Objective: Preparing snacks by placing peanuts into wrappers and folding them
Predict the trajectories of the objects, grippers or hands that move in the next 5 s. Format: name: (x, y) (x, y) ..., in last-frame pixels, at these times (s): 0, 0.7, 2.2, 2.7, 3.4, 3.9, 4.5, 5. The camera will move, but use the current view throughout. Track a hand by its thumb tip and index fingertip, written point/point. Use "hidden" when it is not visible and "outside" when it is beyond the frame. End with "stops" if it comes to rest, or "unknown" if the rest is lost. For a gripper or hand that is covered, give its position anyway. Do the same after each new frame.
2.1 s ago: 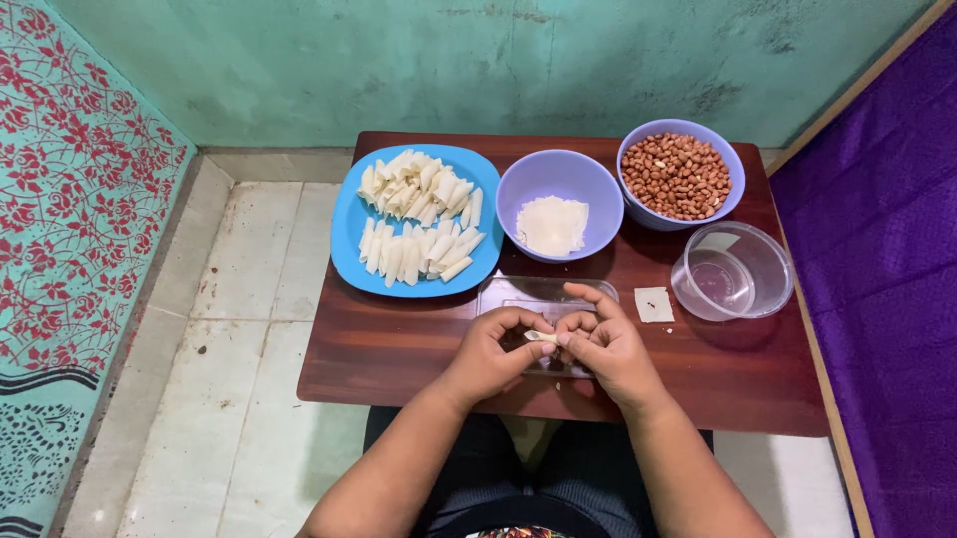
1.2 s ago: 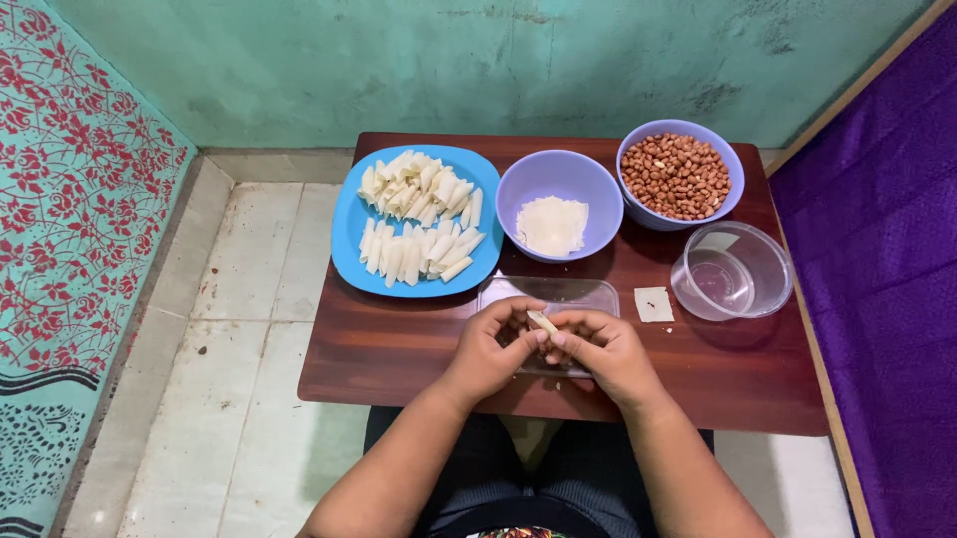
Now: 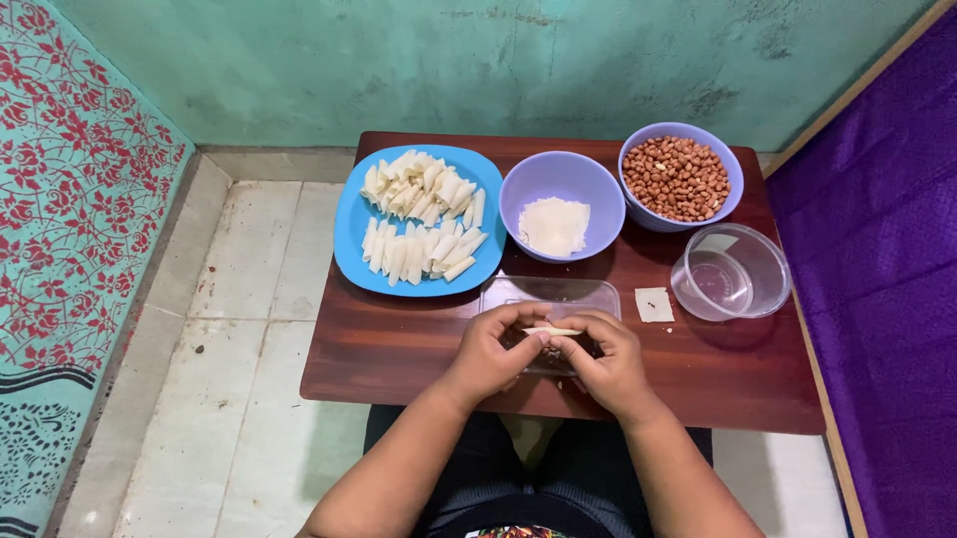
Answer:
rolled white wrapper: (552, 330) (563, 320) (448, 293) (423, 280) (426, 277) (427, 275) (427, 274) (519, 319)
left hand: (547, 334)/(549, 307) (559, 342)/(560, 323) (444, 303)/(442, 292) (435, 277)/(435, 269) (438, 277)/(436, 271) (436, 281)/(426, 270) (427, 281)/(425, 273) (515, 337)/(516, 315)
right hand: (550, 337)/(552, 323) (565, 327)/(567, 332) (476, 334)/(474, 314) (479, 334)/(477, 321) (476, 340)/(474, 325) (477, 340)/(474, 328) (477, 341)/(475, 329) (539, 332)/(541, 314)

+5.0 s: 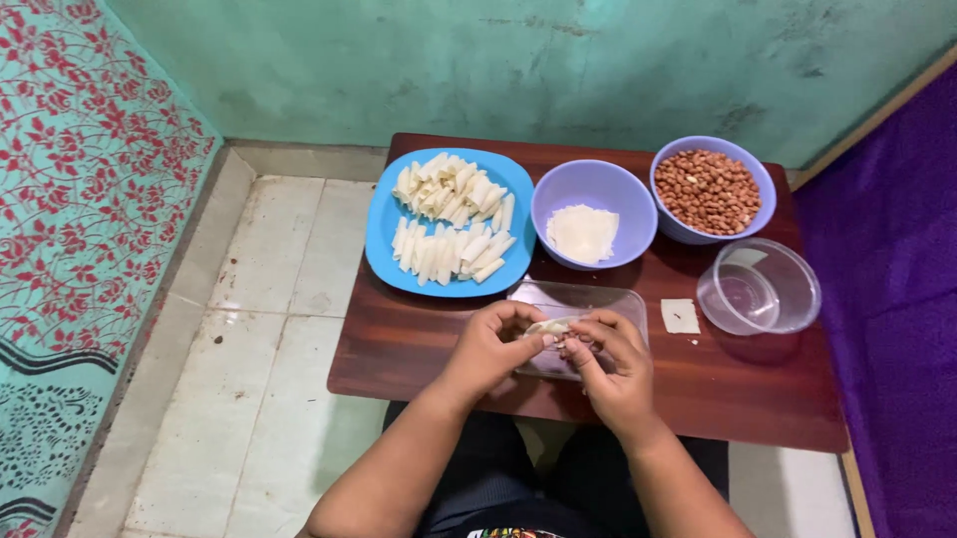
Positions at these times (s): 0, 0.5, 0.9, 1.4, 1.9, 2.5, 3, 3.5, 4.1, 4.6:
rolled white wrapper: (550, 326) (588, 341) (578, 334) (577, 335) (579, 337) (580, 333) (581, 331) (578, 335) (579, 338) (584, 345)
left hand: (546, 343)/(547, 321) (603, 368)/(600, 333) (577, 341)/(580, 319) (576, 342)/(582, 318) (577, 344)/(580, 326) (574, 340)/(577, 325) (577, 346)/(580, 327) (575, 344)/(578, 326) (575, 340)/(579, 327) (584, 361)/(589, 336)
right hand: (571, 339)/(573, 321) (602, 350)/(602, 339) (593, 347)/(591, 336) (586, 348)/(588, 337) (585, 352)/(583, 343) (581, 353)/(579, 343) (585, 351)/(584, 341) (585, 352)/(587, 345) (581, 352)/(578, 351) (587, 355)/(602, 339)

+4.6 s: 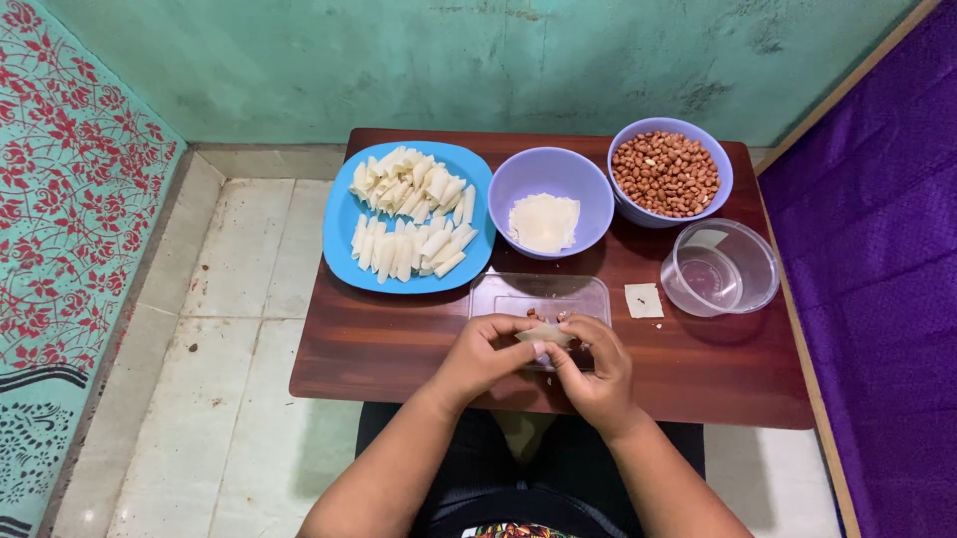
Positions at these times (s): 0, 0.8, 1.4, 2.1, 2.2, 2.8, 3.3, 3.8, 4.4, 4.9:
rolled white wrapper: (544, 335) (540, 340) (539, 344) (547, 338) (548, 331) (546, 328) (548, 331) (544, 335) (538, 329) (455, 295)
left hand: (545, 350)/(550, 325) (538, 344)/(543, 334) (538, 345)/(542, 332) (537, 352)/(540, 341) (538, 348)/(543, 335) (544, 342)/(546, 325) (544, 340)/(547, 330) (540, 343)/(545, 333) (535, 338)/(537, 330) (450, 307)/(450, 303)
right hand: (548, 345)/(562, 328) (542, 349)/(551, 325) (542, 343)/(541, 338) (546, 344)/(559, 335) (546, 340)/(551, 340) (550, 338)/(549, 339) (554, 338)/(554, 334) (551, 338)/(549, 338) (585, 325)/(577, 318) (556, 329)/(558, 305)

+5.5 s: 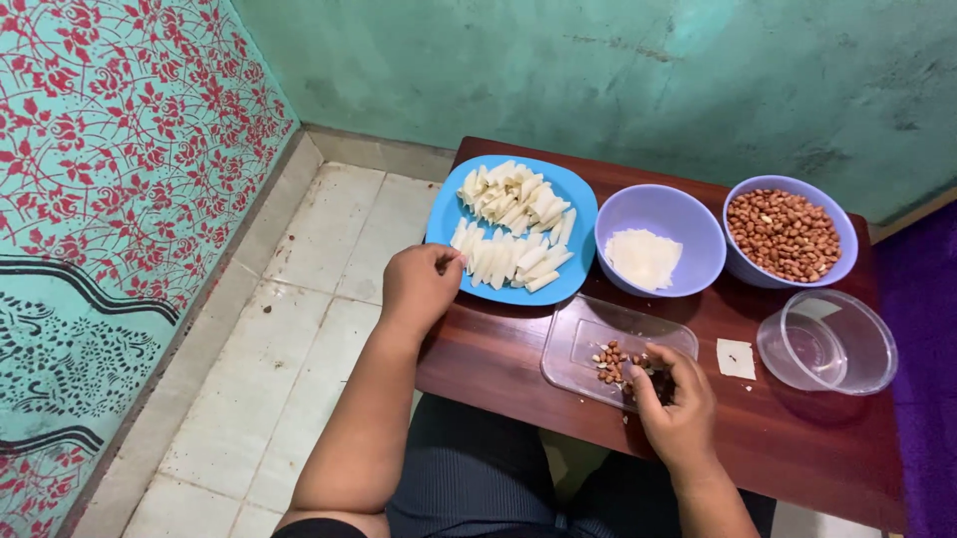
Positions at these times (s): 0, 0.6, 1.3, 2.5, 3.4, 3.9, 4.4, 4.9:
left hand: (459, 258)/(460, 264) (464, 254)/(465, 269) (573, 353)/(573, 347) (592, 391)/(595, 333) (582, 383)/(593, 331) (584, 385)/(596, 352) (590, 388)/(602, 367) (590, 389)/(601, 357)
right hand: (637, 369)/(649, 348) (637, 369)/(650, 348) (662, 372)/(666, 358) (608, 378)/(597, 354) (609, 385)/(617, 350) (650, 380)/(651, 357) (630, 377)/(632, 361) (639, 384)/(642, 343)

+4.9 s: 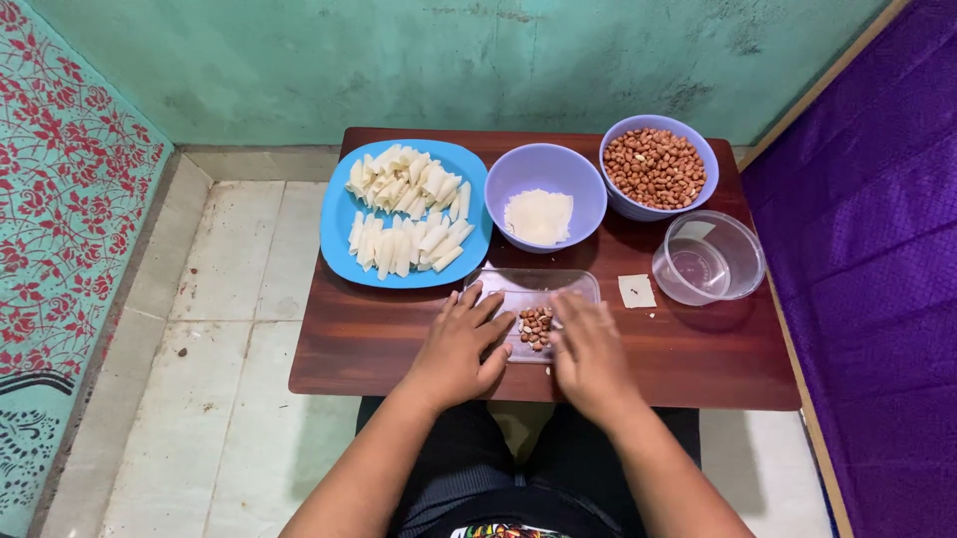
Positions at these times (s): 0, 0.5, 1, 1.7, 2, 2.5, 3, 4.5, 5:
left hand: (509, 351)/(515, 318) (507, 350)/(513, 319) (511, 348)/(510, 331) (512, 354)/(514, 334) (516, 368)/(523, 352) (514, 364)/(519, 329) stops
right hand: (555, 335)/(549, 296) (596, 346)/(559, 324) (572, 337)/(558, 309) (576, 360)/(542, 341) (580, 362)/(550, 348) (580, 363)/(552, 349) (558, 373)/(540, 353) (572, 357)/(555, 337) (570, 356)/(554, 335)

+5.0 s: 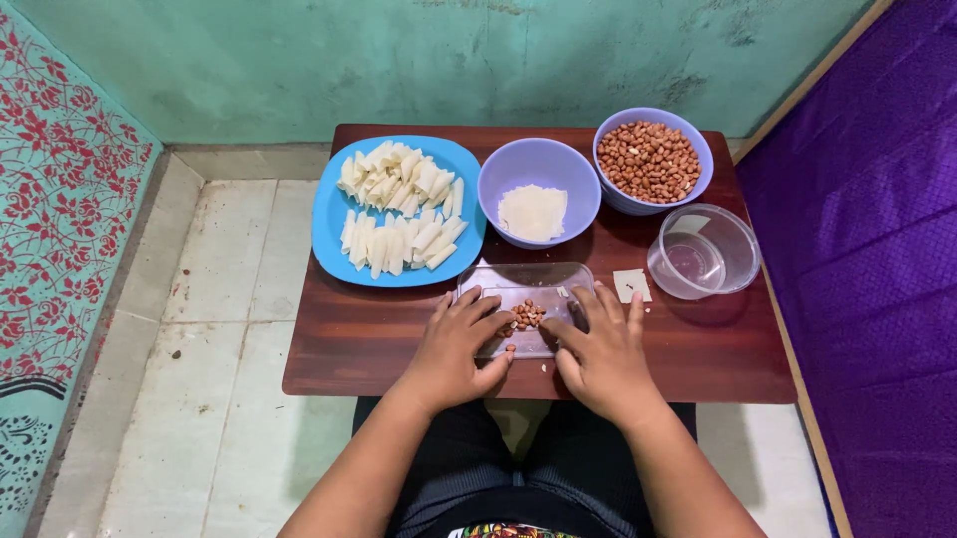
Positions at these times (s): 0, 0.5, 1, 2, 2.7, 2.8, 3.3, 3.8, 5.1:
left hand: (510, 358)/(513, 319) (509, 359)/(513, 318) (510, 360)/(510, 317) (499, 362)/(512, 333) (495, 358)/(502, 308) (495, 359)/(501, 303) (490, 358)/(495, 291) (468, 348)/(481, 277) (469, 343)/(471, 265)
right hand: (565, 351)/(549, 330) (567, 348)/(561, 340) (577, 353)/(563, 342) (552, 356)/(529, 333) (576, 366)/(557, 356) (578, 361)/(557, 347) (533, 364)/(512, 343) (512, 357)/(497, 340) (543, 320)/(553, 292)

